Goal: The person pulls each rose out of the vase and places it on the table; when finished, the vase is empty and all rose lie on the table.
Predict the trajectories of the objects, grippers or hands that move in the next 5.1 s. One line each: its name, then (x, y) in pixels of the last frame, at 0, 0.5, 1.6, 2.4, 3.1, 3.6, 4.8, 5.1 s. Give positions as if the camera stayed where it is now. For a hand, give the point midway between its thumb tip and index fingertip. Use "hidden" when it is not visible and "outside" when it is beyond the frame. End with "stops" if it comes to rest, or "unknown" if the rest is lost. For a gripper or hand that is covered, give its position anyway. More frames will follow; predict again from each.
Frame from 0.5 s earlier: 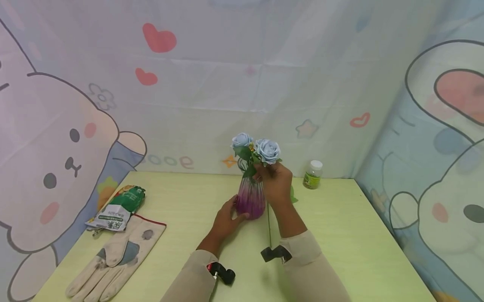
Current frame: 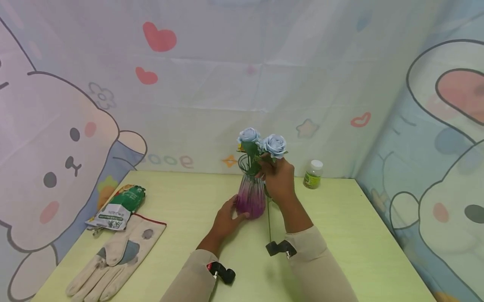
light blue rose: (273, 152) (273, 144) (275, 139) (276, 136) (280, 139) (284, 145) (290, 140) (310, 139)
right hand: (257, 159) (259, 157) (260, 160) (261, 160) (259, 161) (252, 160) (271, 156) (284, 152)

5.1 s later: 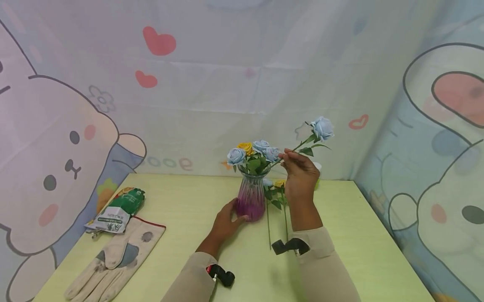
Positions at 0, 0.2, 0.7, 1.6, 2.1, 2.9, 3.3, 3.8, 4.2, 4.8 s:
light blue rose: (309, 141) (319, 143) (335, 153) (321, 172) (312, 186) (308, 200) stops
right hand: (282, 154) (290, 154) (306, 156) (302, 181) (299, 195) (300, 203) stops

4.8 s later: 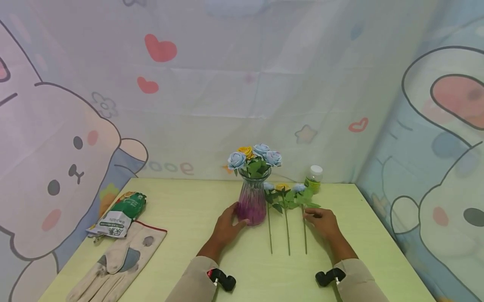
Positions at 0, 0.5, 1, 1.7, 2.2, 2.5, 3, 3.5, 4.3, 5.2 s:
light blue rose: (272, 160) (272, 160) (272, 160) (272, 160) (272, 160) (272, 160) (276, 156) (282, 150) (266, 153) (281, 150)
right hand: (299, 209) (300, 204) (286, 188) (271, 169) (265, 167) (263, 165) (268, 159) (275, 154) (265, 159) (275, 155)

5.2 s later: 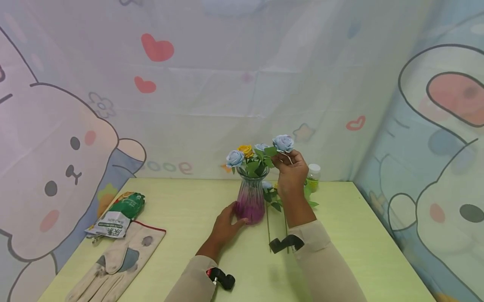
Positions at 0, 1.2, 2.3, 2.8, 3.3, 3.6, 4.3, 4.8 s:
light blue rose: (280, 148) (291, 146) (301, 143) (295, 137) (316, 137) (326, 144) (330, 159) (332, 168)
right hand: (274, 154) (272, 158) (273, 157) (271, 154) (287, 147) (295, 149) (309, 161) (313, 175)

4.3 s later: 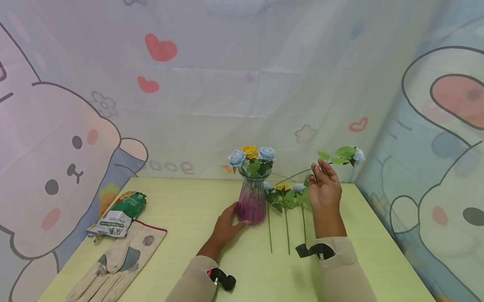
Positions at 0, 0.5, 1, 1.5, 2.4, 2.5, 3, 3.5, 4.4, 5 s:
light blue rose: (334, 161) (336, 170) (331, 182) (328, 189) (332, 199) (331, 200) (323, 207) (320, 206) (317, 208) (316, 207)
right hand: (313, 162) (316, 176) (318, 190) (318, 200) (322, 207) (321, 209) (316, 213) (316, 214) (312, 215) (309, 216)

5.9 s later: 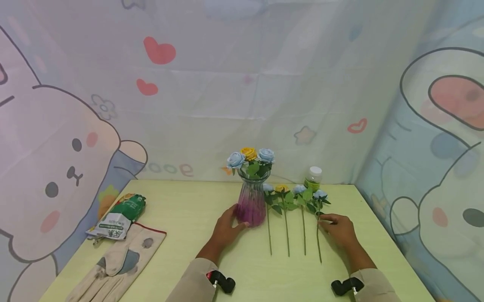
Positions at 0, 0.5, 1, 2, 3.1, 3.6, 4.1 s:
light blue rose: (265, 159) (265, 159) (265, 159) (265, 159) (268, 153) (276, 155) (279, 151)
right hand: (313, 214) (308, 204) (293, 196) (270, 171) (276, 159) (281, 157) (287, 153)

